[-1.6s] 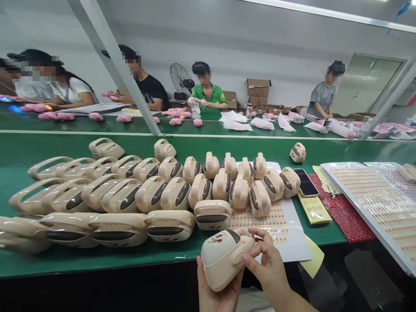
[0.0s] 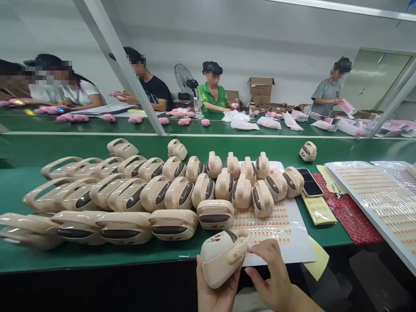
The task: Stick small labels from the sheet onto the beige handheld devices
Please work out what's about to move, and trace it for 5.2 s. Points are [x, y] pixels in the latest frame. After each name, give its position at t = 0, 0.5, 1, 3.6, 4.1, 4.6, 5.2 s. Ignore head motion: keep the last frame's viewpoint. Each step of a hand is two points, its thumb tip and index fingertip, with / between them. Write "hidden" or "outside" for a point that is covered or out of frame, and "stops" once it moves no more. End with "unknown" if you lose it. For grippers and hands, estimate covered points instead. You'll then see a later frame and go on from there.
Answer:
beige handheld device with handle: [222, 257] [226, 256] [247, 264] [293, 150] stops
beige handheld device with handle: [293, 182] [293, 182] [293, 182] [302, 177] [251, 255] [202, 265] [225, 260]
left hand: [206, 256]/[219, 246] [211, 253]/[223, 241] [257, 290]/[235, 247] unknown
right hand: [253, 262]/[250, 248] [251, 266]/[248, 251] [248, 248]/[251, 249] [312, 170]/[309, 166] [277, 229]/[265, 233] [252, 255]/[249, 255] [237, 256]/[242, 265]

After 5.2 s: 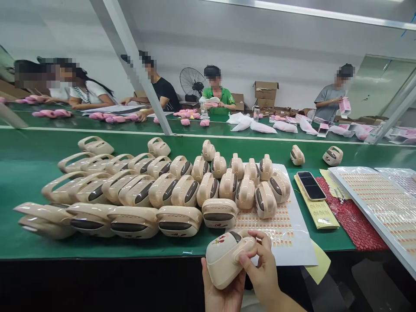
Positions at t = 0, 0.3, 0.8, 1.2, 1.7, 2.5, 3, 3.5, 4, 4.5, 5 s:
beige handheld device with handle: [228, 258] [227, 259] [225, 257] [227, 261] [222, 256] [244, 264] [244, 265] [245, 267] [253, 277] [253, 253] [252, 253]
left hand: [209, 255]/[223, 245] [212, 256]/[223, 246] [211, 256]/[224, 245] [210, 262]/[225, 247] [204, 257]/[219, 243] [243, 295]/[238, 247] [239, 298]/[236, 250] [241, 301]/[238, 249] outside/[245, 251] [240, 239]/[256, 236] [239, 240]/[253, 236]
right hand: [240, 254]/[244, 264] [241, 253]/[246, 264] [237, 262]/[243, 240] [253, 238]/[247, 237] [256, 241]/[253, 246] [249, 246]/[252, 255] [252, 258]/[244, 255] [249, 267]/[239, 244] [246, 264]/[249, 248] [270, 264]/[267, 254] [269, 259]/[261, 258]

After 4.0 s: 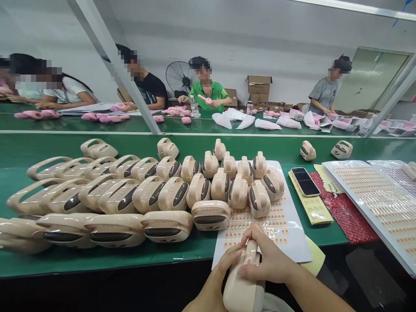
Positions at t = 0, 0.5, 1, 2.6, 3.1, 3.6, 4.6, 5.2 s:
beige handheld device with handle: [245, 282] [245, 255] [244, 256] [286, 150] stops
beige handheld device with handle: [273, 184] [273, 184] [273, 184] [273, 184] [292, 211] [202, 261] [213, 261] [214, 260]
left hand: outside/[238, 253] [233, 240]/[249, 237] [233, 242]/[246, 237] unknown
right hand: [239, 267]/[242, 250] [264, 265]/[261, 256] [262, 260]/[254, 260] [274, 163]/[276, 158] [295, 197]/[291, 203] [253, 250]/[249, 241] [230, 253]/[233, 262] [233, 257]/[235, 246]

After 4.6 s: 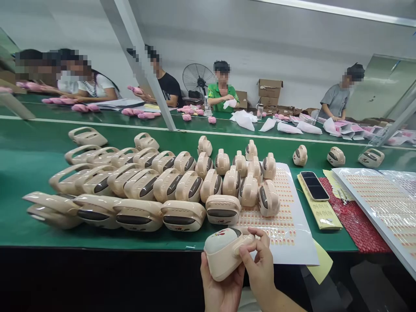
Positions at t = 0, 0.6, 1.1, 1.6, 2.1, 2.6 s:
beige handheld device with handle: [226, 252] [227, 252] [200, 253] [230, 264] [242, 267] [244, 267]
left hand: [212, 253]/[225, 239] [214, 252]/[226, 237] [179, 257]/[192, 238] [238, 295]/[217, 243] [237, 296]/[236, 243] [233, 297]/[235, 244]
right hand: [240, 248]/[242, 257] [243, 252]/[245, 241] [246, 246]/[241, 240] [250, 240]/[252, 245] [244, 250]/[248, 256] [250, 264]/[241, 253]

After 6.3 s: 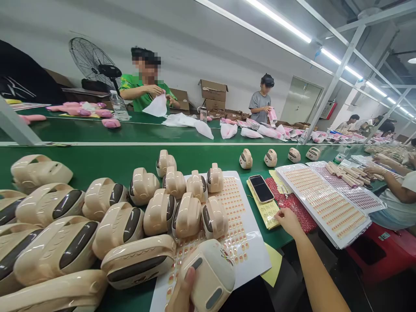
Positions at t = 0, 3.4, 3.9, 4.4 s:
right hand: [276, 216]/[278, 218] [231, 291]/[215, 291] outside/[180, 301] [179, 310]/outside

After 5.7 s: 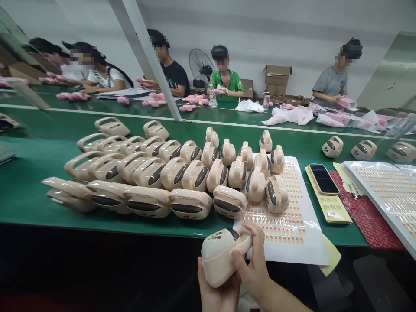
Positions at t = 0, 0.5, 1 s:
beige handheld device with handle: [223, 255] [206, 256] [209, 259]
left hand: [204, 256]/[222, 243] [188, 257]/[202, 240] [203, 279]/[195, 242]
right hand: [236, 251]/[246, 226] [248, 246]/[244, 234] [245, 237]/[246, 243]

